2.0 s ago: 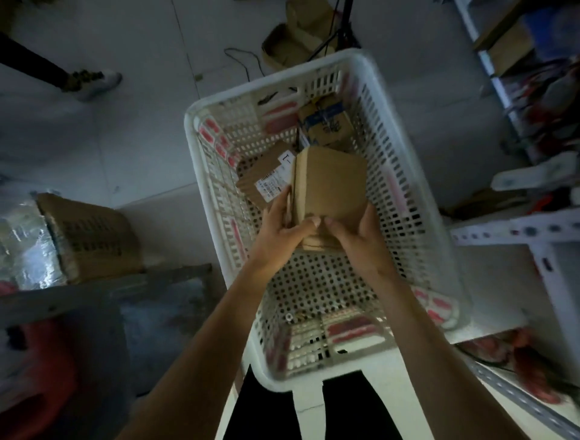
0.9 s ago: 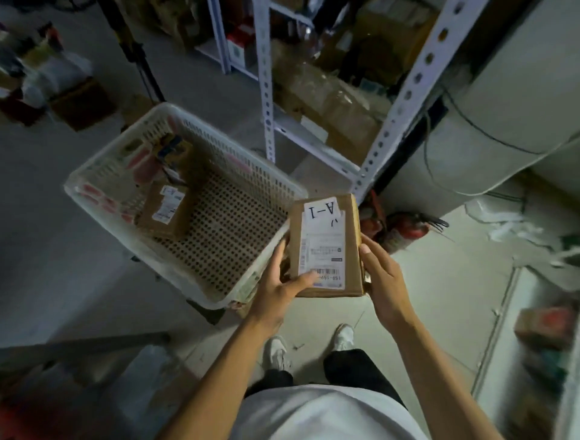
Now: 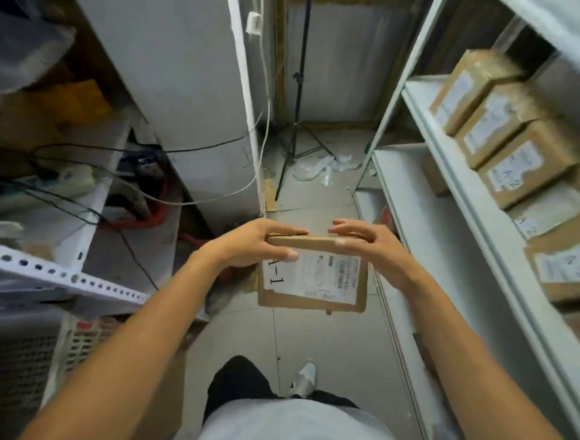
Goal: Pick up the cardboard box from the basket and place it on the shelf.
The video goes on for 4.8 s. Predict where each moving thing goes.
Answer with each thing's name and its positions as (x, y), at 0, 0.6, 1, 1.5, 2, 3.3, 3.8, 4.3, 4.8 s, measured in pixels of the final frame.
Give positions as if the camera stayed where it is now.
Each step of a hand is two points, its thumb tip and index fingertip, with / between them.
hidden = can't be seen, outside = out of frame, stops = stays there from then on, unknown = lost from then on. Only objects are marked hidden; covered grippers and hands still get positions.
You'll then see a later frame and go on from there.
small brown cardboard box with large label: (314, 273) (386, 131) (485, 4) outside outside hidden hidden hidden hidden
left hand: (301, 254)/(311, 231) (365, 147)/(365, 127) (452, 26)/outside outside outside outside outside outside outside
right hand: (332, 246)/(326, 230) (391, 144)/(404, 129) (479, 29)/(503, 11) outside outside outside outside outside outside

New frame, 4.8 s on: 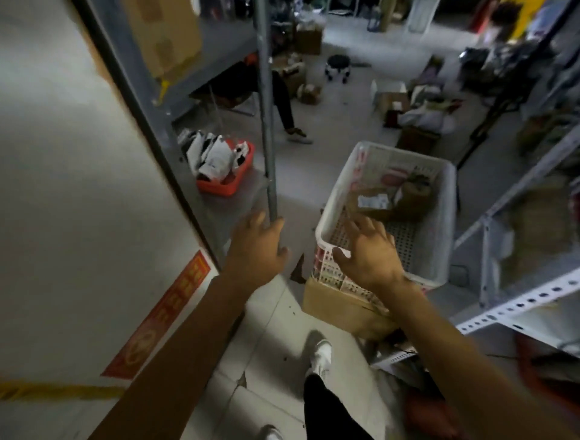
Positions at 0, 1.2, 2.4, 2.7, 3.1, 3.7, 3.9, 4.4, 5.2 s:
blue checkered cardboard box: (412, 197) (412, 197) (407, 178) (405, 169) (387, 184) (383, 269) (402, 339) outside hidden
left hand: (285, 248)/(278, 218) (391, 163)/(401, 151) (408, 169)/(401, 167) (405, 169)/(393, 155) (380, 174)/(389, 169) (382, 249)/(401, 251) (397, 328)/(416, 327) outside unknown
right hand: (333, 248)/(342, 217) (413, 175)/(427, 178) (406, 174)/(443, 179) (404, 169)/(442, 172) (413, 180)/(428, 170) (406, 261)/(461, 302) (386, 329)/(449, 375) outside unknown

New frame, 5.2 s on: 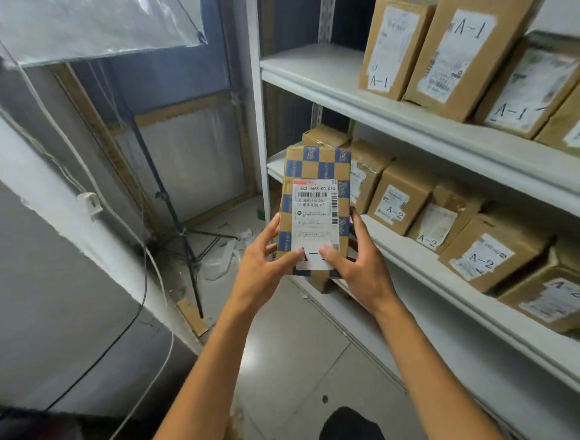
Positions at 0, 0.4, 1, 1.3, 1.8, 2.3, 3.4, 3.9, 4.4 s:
blue checkered cardboard box: (315, 210) (315, 98) (327, 15) (339, 11) (343, 12) (342, 13) hidden hidden hidden
left hand: (302, 251)/(282, 212) (300, 143)/(291, 108) (306, 62)/(304, 31) (317, 58)/(319, 28) (320, 66)/(327, 35) (349, 90)/(360, 69) outside unknown
right hand: (321, 245)/(340, 202) (319, 135)/(339, 101) (334, 67)/(359, 31) (337, 73)/(352, 32) (338, 79)/(355, 45) (368, 106)/(387, 86) outside unknown

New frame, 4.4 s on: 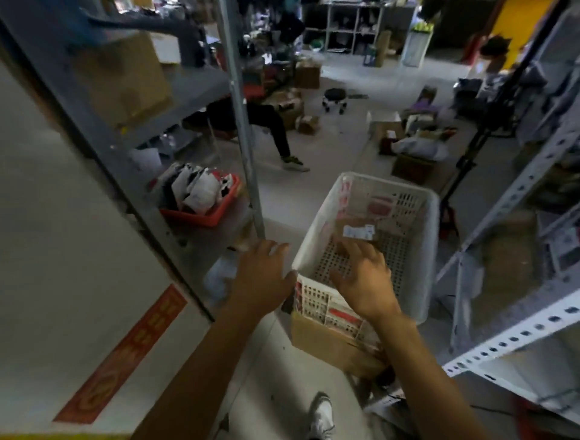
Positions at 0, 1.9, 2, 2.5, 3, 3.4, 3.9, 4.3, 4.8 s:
flat brown cardboard box with narrow label: (355, 235) (359, 254) (361, 260) (364, 240) (349, 244) (349, 265) (349, 394) outside outside
left hand: (293, 268)/(286, 243) (353, 248)/(352, 242) (358, 254)/(356, 246) (366, 234)/(362, 211) (347, 230)/(342, 217) (340, 247)/(352, 236) (346, 357)/(360, 345) outside outside
right hand: (329, 271)/(339, 241) (362, 249)/(373, 254) (363, 256)/(375, 263) (365, 242)/(383, 243) (353, 250)/(375, 248) (361, 269)/(379, 285) (353, 430)/outside outside outside

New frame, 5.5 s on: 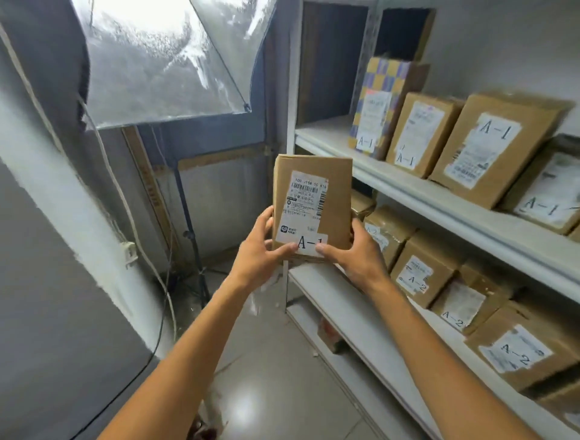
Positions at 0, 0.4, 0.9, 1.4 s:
flat brown cardboard box with narrow label: (312, 208) (333, 111) (326, 97) (329, 96)
left hand: (299, 245)/(279, 205) (320, 143)/(309, 104) (316, 123)/(311, 95) (312, 120)/(305, 93)
right hand: (315, 245)/(334, 221) (332, 145)/(353, 121) (329, 125)/(355, 103) (327, 128)/(350, 91)

